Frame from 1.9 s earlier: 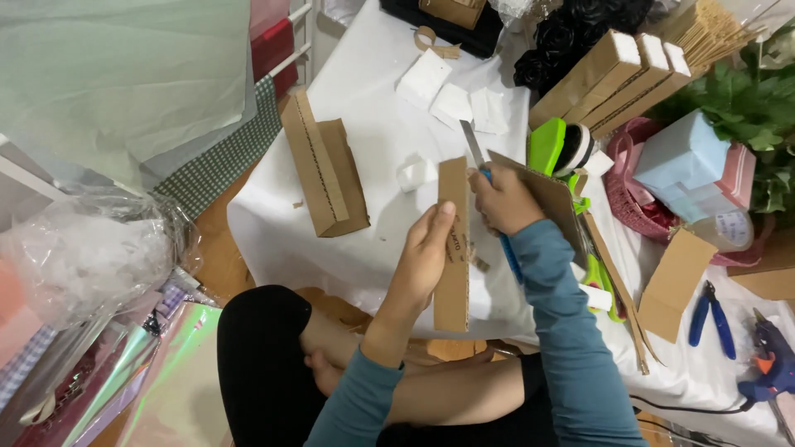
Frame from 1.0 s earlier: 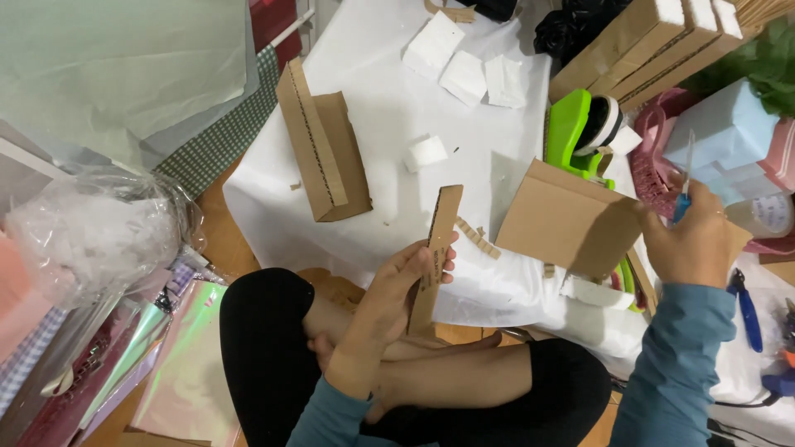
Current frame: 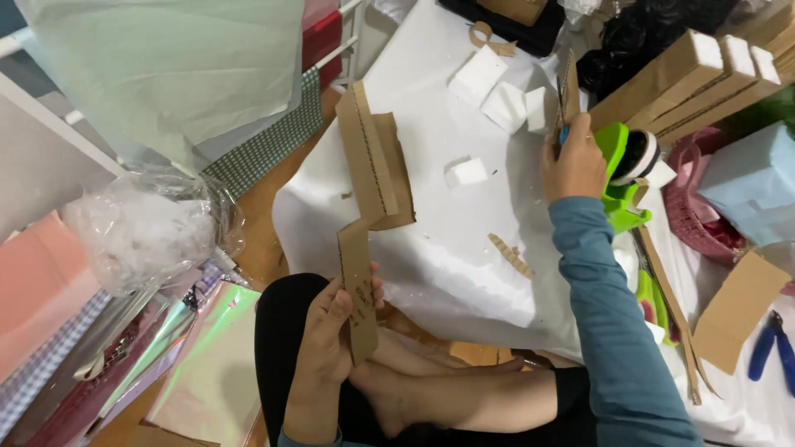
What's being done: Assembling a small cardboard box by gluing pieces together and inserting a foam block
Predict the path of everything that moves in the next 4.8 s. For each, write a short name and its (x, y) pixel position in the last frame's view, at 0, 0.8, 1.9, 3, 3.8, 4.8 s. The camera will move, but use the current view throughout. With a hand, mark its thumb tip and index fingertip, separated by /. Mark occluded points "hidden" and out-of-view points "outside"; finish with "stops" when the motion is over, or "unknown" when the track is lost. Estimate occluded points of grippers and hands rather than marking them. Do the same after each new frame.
narrow printed cardboard strip: (358, 291) (425, 303) hidden (533, 231) stops
wide cardboard sheet: (569, 89) (551, 126) stops
blue utility knife: (564, 133) (555, 235) stops
folded cardboard box sleeve: (376, 161) (376, 161) (376, 161) (378, 177) (467, 284) (471, 345)
white foam block: (466, 173) (466, 173) (464, 175) (530, 312) (505, 300) (508, 338)
left hand: (343, 295)/(373, 268) (418, 289)/(430, 286) (385, 299)/(386, 287) (349, 211)/(348, 193) (463, 270)/(478, 258) (492, 378)/(486, 297)
right hand: (552, 136)/(570, 131) (497, 242)/(508, 230) (475, 191)/(477, 155) (521, 328)/(542, 307) (496, 312)/(512, 289) (500, 356)/(503, 318)

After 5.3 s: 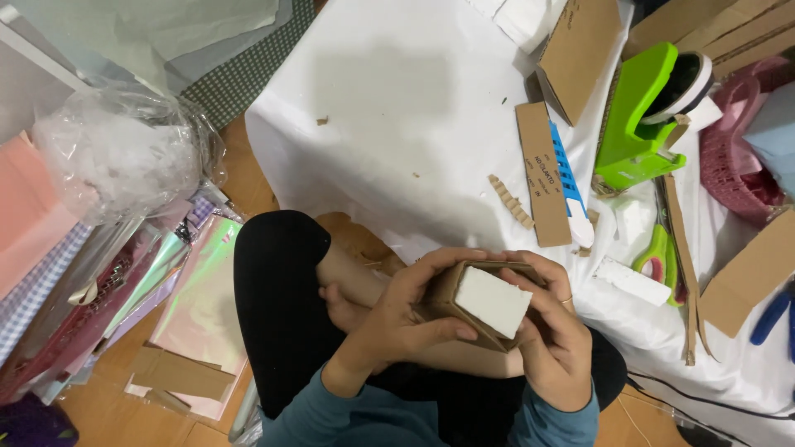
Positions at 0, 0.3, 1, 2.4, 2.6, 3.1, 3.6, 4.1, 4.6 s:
folded cardboard box sleeve: (453, 293) (455, 295) (440, 303) outside outside outside outside (439, 436) outside
white foam block: (492, 302) (495, 304) (475, 304) outside outside outside outside (676, 266) (640, 269)
left hand: (476, 333)/(482, 255) (482, 336)/(483, 267) (484, 334)/(469, 275) outside outside outside outside (471, 435)/(430, 361) outside/(464, 367)
right hand: (522, 314)/(503, 275) (519, 311)/(542, 281) (492, 336)/(501, 285) outside outside outside outside (656, 258)/(695, 263) outside

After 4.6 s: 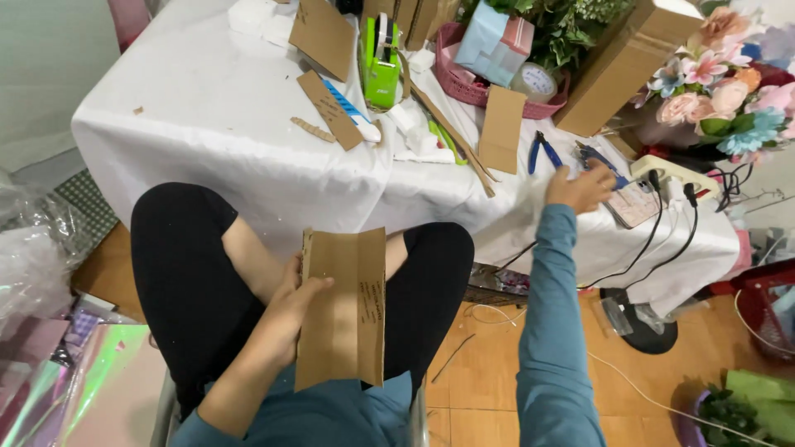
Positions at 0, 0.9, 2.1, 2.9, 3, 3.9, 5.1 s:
folded cardboard box sleeve: (342, 308) (319, 284) (285, 312) (320, 300) (328, 299) (321, 298) (321, 298)
blue hot glue gun: (600, 168) (601, 187) (285, 327) (308, 358) (310, 357) (315, 356) (317, 357)
left hand: (343, 271)/(310, 246) (283, 271)/(283, 234) (256, 301)/(250, 270) (281, 341)/(286, 332) (283, 338)/(294, 311) (277, 337)/(280, 288) (278, 333)/(278, 283)
right hand: (565, 167)/(586, 161) (606, 204)/(607, 200) (322, 381)/(326, 316) (342, 391)/(338, 368) (345, 392)/(341, 370) (342, 398)/(349, 384) (344, 393)/(348, 378)

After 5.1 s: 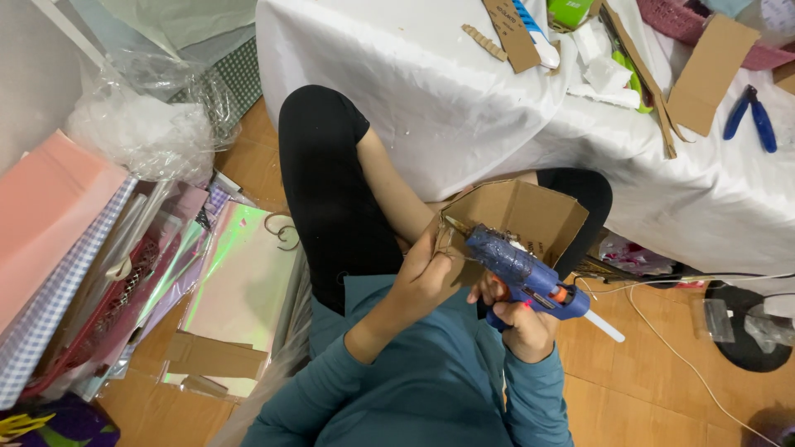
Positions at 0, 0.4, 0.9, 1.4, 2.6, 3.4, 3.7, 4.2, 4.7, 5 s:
folded cardboard box sleeve: (509, 217) (507, 217) (501, 212) (499, 211) (485, 224) (484, 224) (481, 223) (475, 223) stops
blue hot glue gun: (520, 272) (520, 272) (520, 274) (525, 270) (530, 259) (537, 252) (538, 248) (528, 251) (536, 248) (537, 248)
left hand: (454, 241)/(472, 193) (452, 246)/(471, 204) (445, 250)/(450, 182) (444, 255)/(454, 184) (441, 264)/(455, 192) (440, 267)/(453, 190) (437, 264)/(449, 188) (432, 261)/(440, 184) stops
right hand: (491, 310)/(495, 298) (489, 307)/(498, 302) (486, 308)/(488, 290) (490, 309)/(498, 291) (496, 294)/(500, 281) (501, 284)/(508, 284) (501, 278)/(509, 277) (499, 276)/(495, 267) (503, 276)/(506, 277) (510, 271)/(507, 267)

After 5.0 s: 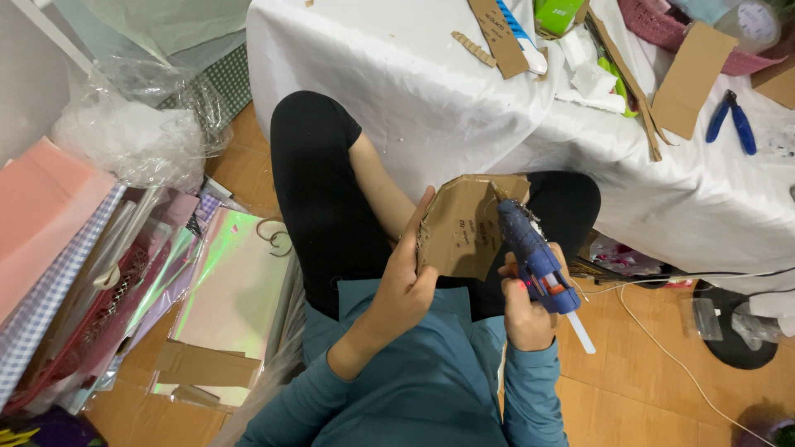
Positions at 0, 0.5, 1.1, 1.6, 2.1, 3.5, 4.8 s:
folded cardboard box sleeve: (468, 226) (469, 225) hidden hidden (459, 220) (412, 219) (399, 209)
white foam block: (594, 81) (594, 81) (594, 81) (594, 81) (594, 81) (594, 81) (557, 181)
blue hot glue gun: (532, 252) (543, 252) (552, 250) (550, 250) (556, 249) (785, 137) (773, 177)
right hand: (505, 276)/(502, 272) (511, 276)/(513, 274) (518, 275)/(523, 279) (520, 275)/(517, 268) (521, 275)/(525, 276) (767, 133)/(782, 147) (573, 177)/(547, 157)

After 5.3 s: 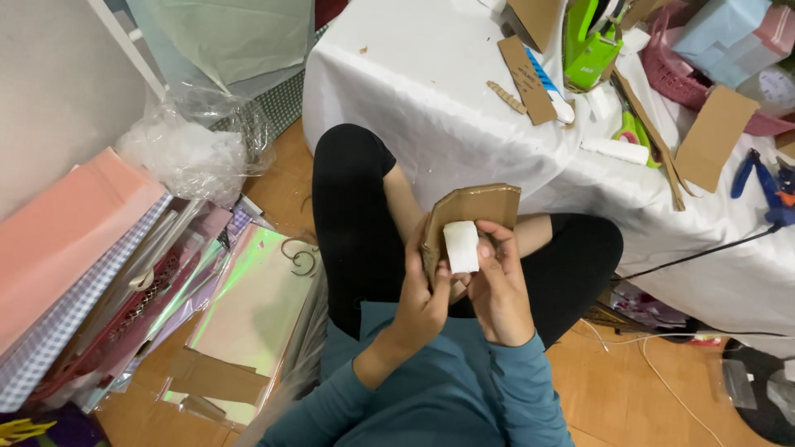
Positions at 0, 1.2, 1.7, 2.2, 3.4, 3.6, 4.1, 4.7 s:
folded cardboard box sleeve: (466, 214) (506, 242) (504, 237) (507, 239) (488, 255) (486, 253) (467, 278) (482, 273)
white foam block: (462, 246) (484, 271) (508, 273) (515, 279) (510, 276) (503, 279) (489, 279) (451, 248)
left hand: (443, 263)/(417, 216) (461, 294)/(449, 234) (481, 308)/(469, 242) (485, 317)/(478, 247) (497, 319)/(489, 259) (480, 312)/(477, 271) (481, 314)/(455, 274) (444, 280)/(422, 250)
right hand: (484, 249)/(480, 226) (477, 299)/(501, 251) (511, 307)/(530, 261) (523, 313)/(538, 262) (522, 310)/(514, 283) (509, 312)/(508, 280) (503, 304)/(489, 305) (548, 307)/(541, 293)

